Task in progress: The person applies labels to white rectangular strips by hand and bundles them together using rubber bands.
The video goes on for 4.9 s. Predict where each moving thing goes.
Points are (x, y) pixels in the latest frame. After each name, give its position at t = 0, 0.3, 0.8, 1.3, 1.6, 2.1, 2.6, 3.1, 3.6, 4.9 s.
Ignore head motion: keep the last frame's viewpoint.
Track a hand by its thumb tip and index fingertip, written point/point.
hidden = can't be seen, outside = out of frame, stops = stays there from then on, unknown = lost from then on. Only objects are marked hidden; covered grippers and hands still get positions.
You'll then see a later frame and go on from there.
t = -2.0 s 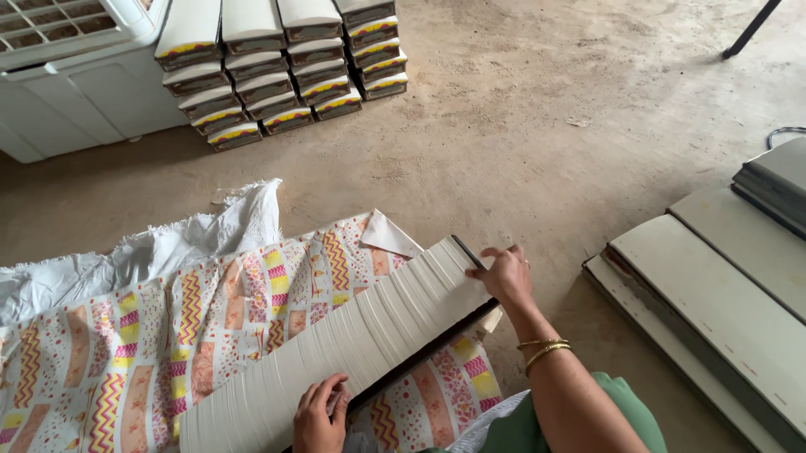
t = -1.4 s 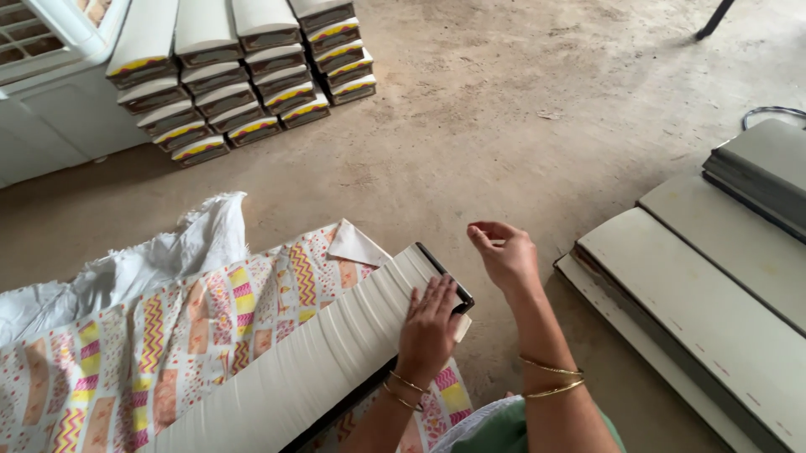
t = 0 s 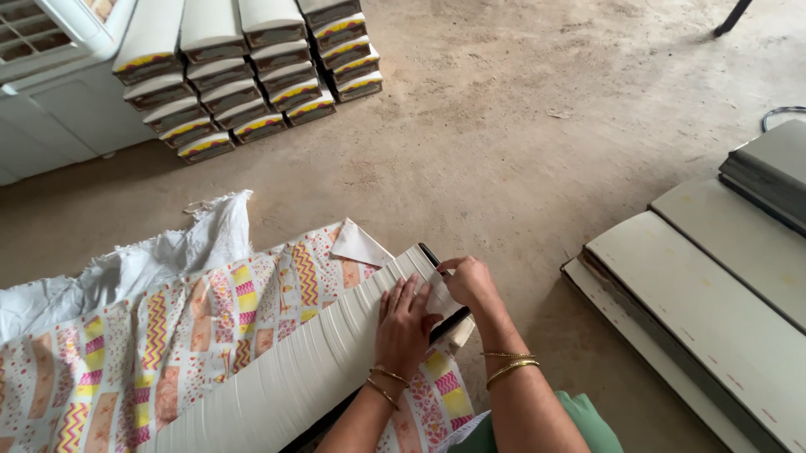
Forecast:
left hand: (440, 314)/(426, 282) (435, 309)/(424, 272) (427, 280)/(408, 256) (418, 272)/(394, 248) (428, 273)/(390, 245) (429, 280)/(397, 249) (429, 278)/(391, 247) (432, 280)/(391, 246) (433, 280)/(392, 246) (473, 324)/(462, 273)
right hand: (445, 276)/(439, 269) (454, 279)/(441, 270) (453, 278)/(438, 267) (435, 295)/(440, 267) (437, 295)/(442, 265) (441, 293)/(443, 266) (440, 293)/(443, 264) (439, 293)/(443, 265) (439, 292)/(444, 264) (478, 258)/(465, 249)

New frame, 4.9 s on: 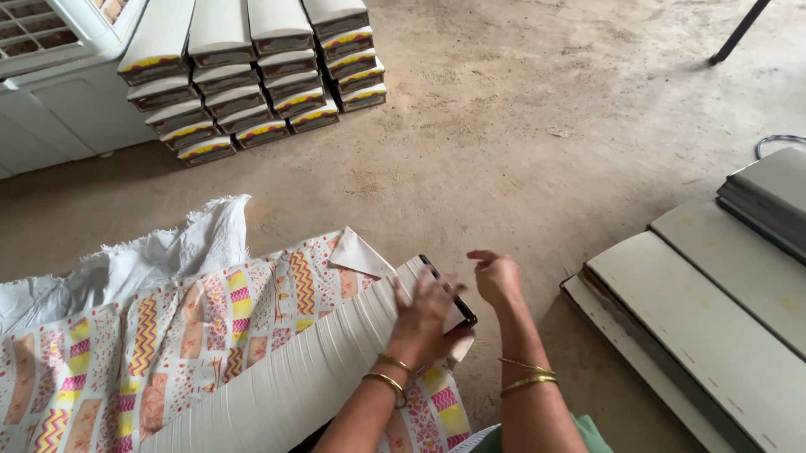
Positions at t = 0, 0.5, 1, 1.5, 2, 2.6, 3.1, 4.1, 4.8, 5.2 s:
long black tray filled with white paper strips: (312, 375) (315, 369) (318, 376) (316, 406) (325, 395) (331, 392) (306, 408) (311, 383) stops
left hand: (475, 333)/(465, 282) (455, 337)/(460, 306) (452, 364)/(456, 316) (470, 405)/(475, 374) outside (137, 449)/outside outside (423, 350)/(407, 317) (445, 378)/(445, 327) (445, 373)/(449, 332)
right hand: (480, 268)/(467, 259) (471, 308)/(474, 289) (450, 312)/(444, 274) (474, 275)/(488, 254) (454, 286)/(450, 285) (470, 316)/(472, 320) (473, 315)/(485, 316) (461, 318)/(454, 316) (458, 317)/(467, 301) (460, 314)/(465, 311)

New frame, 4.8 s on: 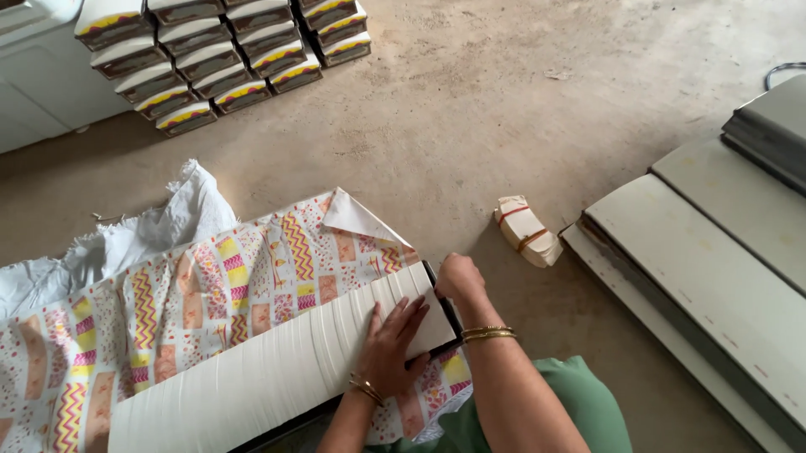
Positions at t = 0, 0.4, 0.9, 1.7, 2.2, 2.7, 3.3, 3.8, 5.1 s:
left hand: (426, 358)/(424, 305) (426, 353)/(429, 310) (436, 363)/(432, 302) (443, 350)/(426, 298) (429, 315)/(433, 298) (422, 321)/(430, 299) (416, 311)/(397, 290) (432, 295)/(398, 256) outside
right hand: (440, 291)/(450, 273) (442, 288)/(448, 284) (439, 289)/(445, 284) (435, 291)/(442, 277) (430, 296)/(427, 290) (429, 294)/(428, 291) (439, 304)/(446, 293) (439, 302)/(446, 300) (465, 284)/(472, 267)

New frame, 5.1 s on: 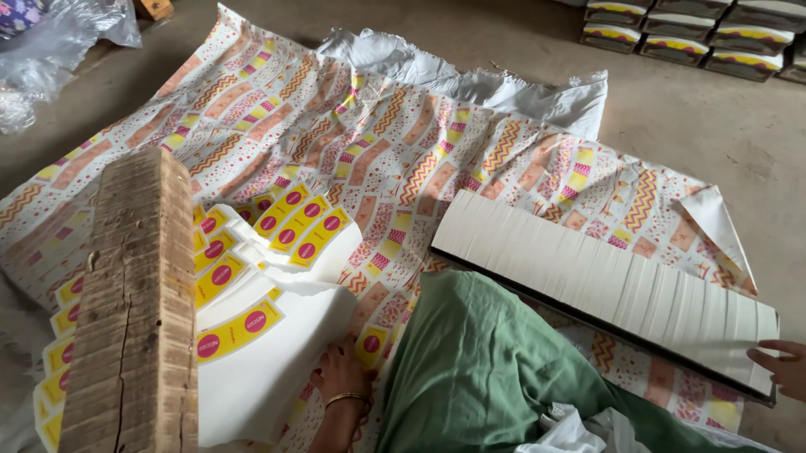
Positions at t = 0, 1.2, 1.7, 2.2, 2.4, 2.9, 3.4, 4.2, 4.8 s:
small stack of yellow and pink label strips: (369, 346) (472, 336) (467, 344) (471, 355) (480, 345) (495, 359) (482, 357) outside outside
right hand: (747, 349)/(766, 344) (496, 362)/(498, 337) (494, 366)/(480, 325) (476, 374)/(468, 336) (481, 368)/(481, 348) (514, 381)/(518, 349) (508, 374)/(509, 356) outside outside

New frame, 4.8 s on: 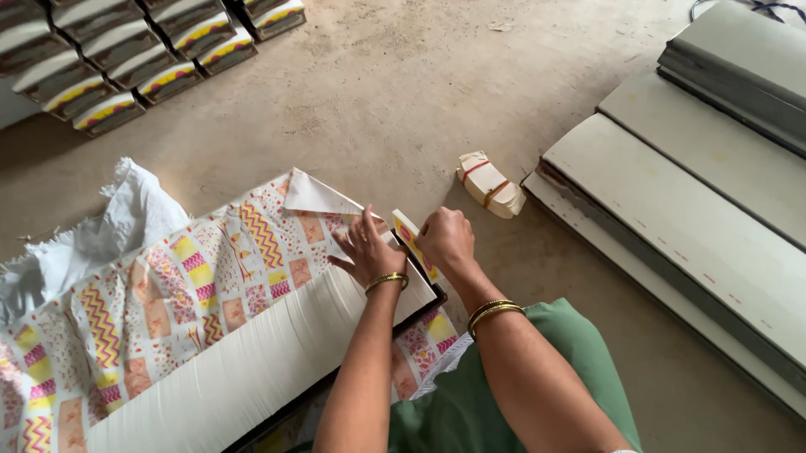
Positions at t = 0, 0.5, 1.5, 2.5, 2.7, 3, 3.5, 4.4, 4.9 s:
left hand: (401, 250)/(366, 208) (403, 247)/(351, 202) (403, 244)/(341, 206) (402, 247)/(339, 208) (400, 244)/(338, 209) (403, 248)/(334, 211) (404, 251)/(335, 211) (399, 247)/(335, 213) (428, 260)/(391, 225)
right hand: (420, 240)/(423, 234) (413, 247)/(420, 247) (405, 231)/(416, 230) (397, 235)/(400, 227) (399, 236)/(404, 231) (412, 257)/(429, 253) (413, 256)/(429, 249) (410, 251)/(417, 246) (495, 144)/(488, 146)

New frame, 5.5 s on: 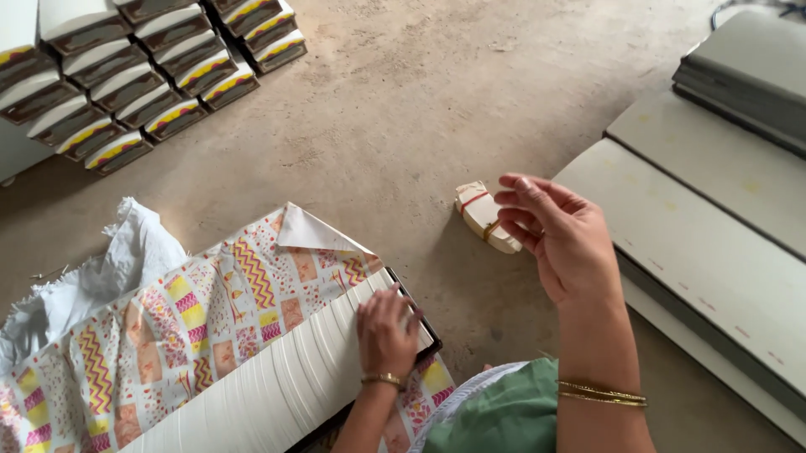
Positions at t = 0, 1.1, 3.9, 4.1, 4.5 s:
left hand: (423, 308)/(405, 290) (411, 302)/(406, 275) outside outside outside

